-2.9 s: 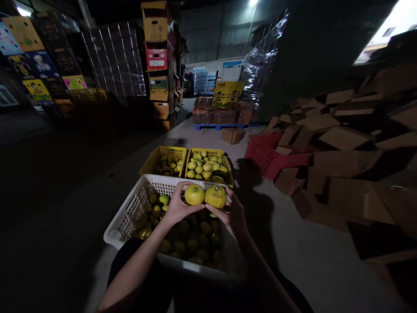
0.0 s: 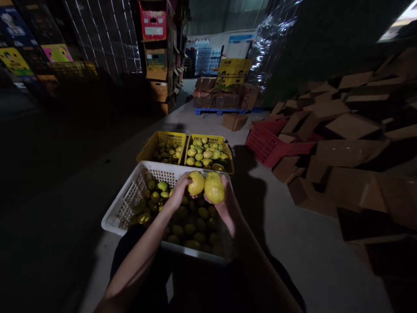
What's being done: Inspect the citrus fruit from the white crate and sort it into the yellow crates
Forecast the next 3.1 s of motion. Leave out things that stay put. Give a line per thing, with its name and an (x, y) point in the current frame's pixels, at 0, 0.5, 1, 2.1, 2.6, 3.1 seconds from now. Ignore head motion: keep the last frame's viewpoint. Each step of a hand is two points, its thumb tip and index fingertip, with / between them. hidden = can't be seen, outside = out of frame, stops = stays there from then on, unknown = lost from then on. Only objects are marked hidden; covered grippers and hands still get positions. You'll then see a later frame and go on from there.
smooth yellow lemon: (195, 183) (195, 182) (187, 177) (182, 181) (184, 183) (187, 185)
left hand: (192, 180)/(197, 175) (192, 185)/(197, 172) (181, 165)/(189, 168) (175, 173)/(184, 172) (181, 175)/(194, 173) (182, 176)/(188, 169)

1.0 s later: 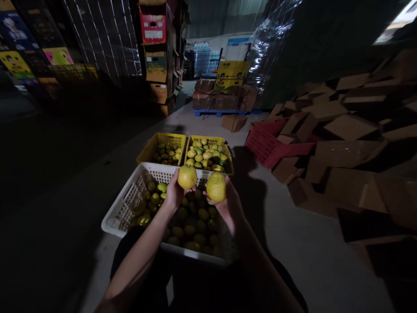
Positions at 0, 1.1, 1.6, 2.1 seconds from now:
left hand: (181, 166)/(189, 169) (175, 174)/(184, 173) (181, 176)/(193, 174) (182, 177)/(188, 170)

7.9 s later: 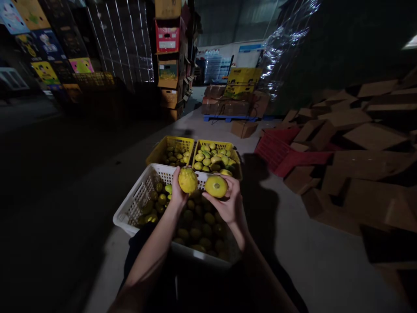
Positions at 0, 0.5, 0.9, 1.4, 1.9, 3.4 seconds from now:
smooth yellow lemon: (216, 186) (215, 189) (219, 194) (206, 200) (177, 167) hidden
large bumpy yellow lemon: (188, 180) (188, 177) (188, 186) (178, 190) (153, 188) (227, 166)
left hand: (179, 166)/(188, 168) (180, 169)/(187, 162) (180, 175)/(185, 166) (171, 179)/(178, 170) (147, 185)/(152, 178) (227, 170)/(229, 167)
right hand: (202, 193)/(219, 177) (227, 177)/(214, 177) (227, 180)/(213, 181) (209, 185)/(203, 185) (186, 164)/(184, 172) (231, 176)/(227, 179)

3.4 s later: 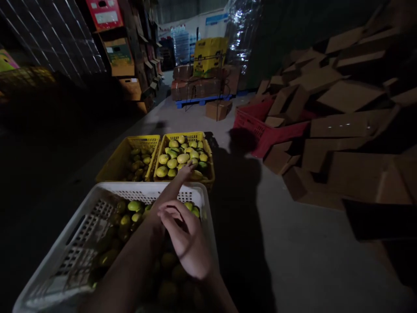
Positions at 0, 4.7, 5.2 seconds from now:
right hand: (159, 209)/(157, 212) (151, 237)/(173, 212) (156, 233)/(181, 212)

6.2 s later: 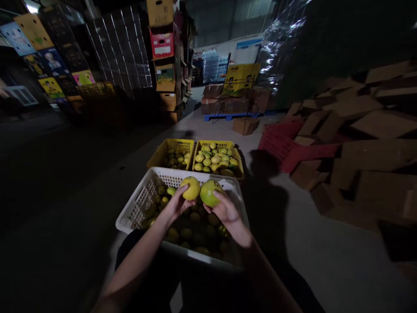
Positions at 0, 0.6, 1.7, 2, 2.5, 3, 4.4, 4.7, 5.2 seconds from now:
smooth yellow lemon: (190, 188) (194, 188) (190, 189) (189, 190) (191, 190) (195, 196) (183, 191) stops
left hand: (189, 185)/(192, 185) (203, 201)/(194, 178) (199, 201)/(192, 183) (198, 200)/(191, 183) (197, 203)/(194, 179) (191, 184)/(200, 187) (181, 187)/(190, 184) (178, 181)/(189, 182) (175, 185)/(184, 183)
right hand: (211, 191)/(209, 190) (207, 196)/(221, 179) (210, 203)/(210, 192) (209, 204)/(208, 196) (205, 203)/(211, 191) (219, 185)/(213, 191) (217, 200)/(213, 190) (214, 199)/(209, 192) (214, 186)/(209, 190)

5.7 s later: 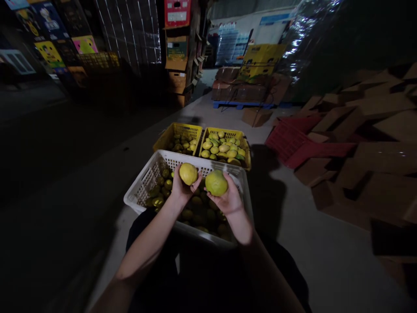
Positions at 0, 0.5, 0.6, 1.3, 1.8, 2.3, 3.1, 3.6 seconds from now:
large green citrus fruit: (216, 183) (219, 184) (220, 185) (219, 187) (217, 187) (226, 189) (221, 189) (233, 178)
smooth yellow lemon: (188, 174) (187, 177) (184, 177) (184, 178) (186, 178) (204, 184) (199, 184) (192, 174)
left hand: (182, 164)/(192, 166) (179, 169)/(187, 166) (177, 169)/(184, 166) (181, 174)/(186, 168) (181, 172)/(188, 166) (198, 171)/(204, 171) (195, 172)/(204, 172) (186, 164)/(199, 160)
right hand: (221, 172)/(214, 175) (226, 176)/(221, 174) (227, 175)/(222, 175) (223, 174)/(218, 176) (220, 175)/(215, 176) (233, 177)/(231, 177) (230, 175)/(227, 176) (243, 171)/(234, 168)

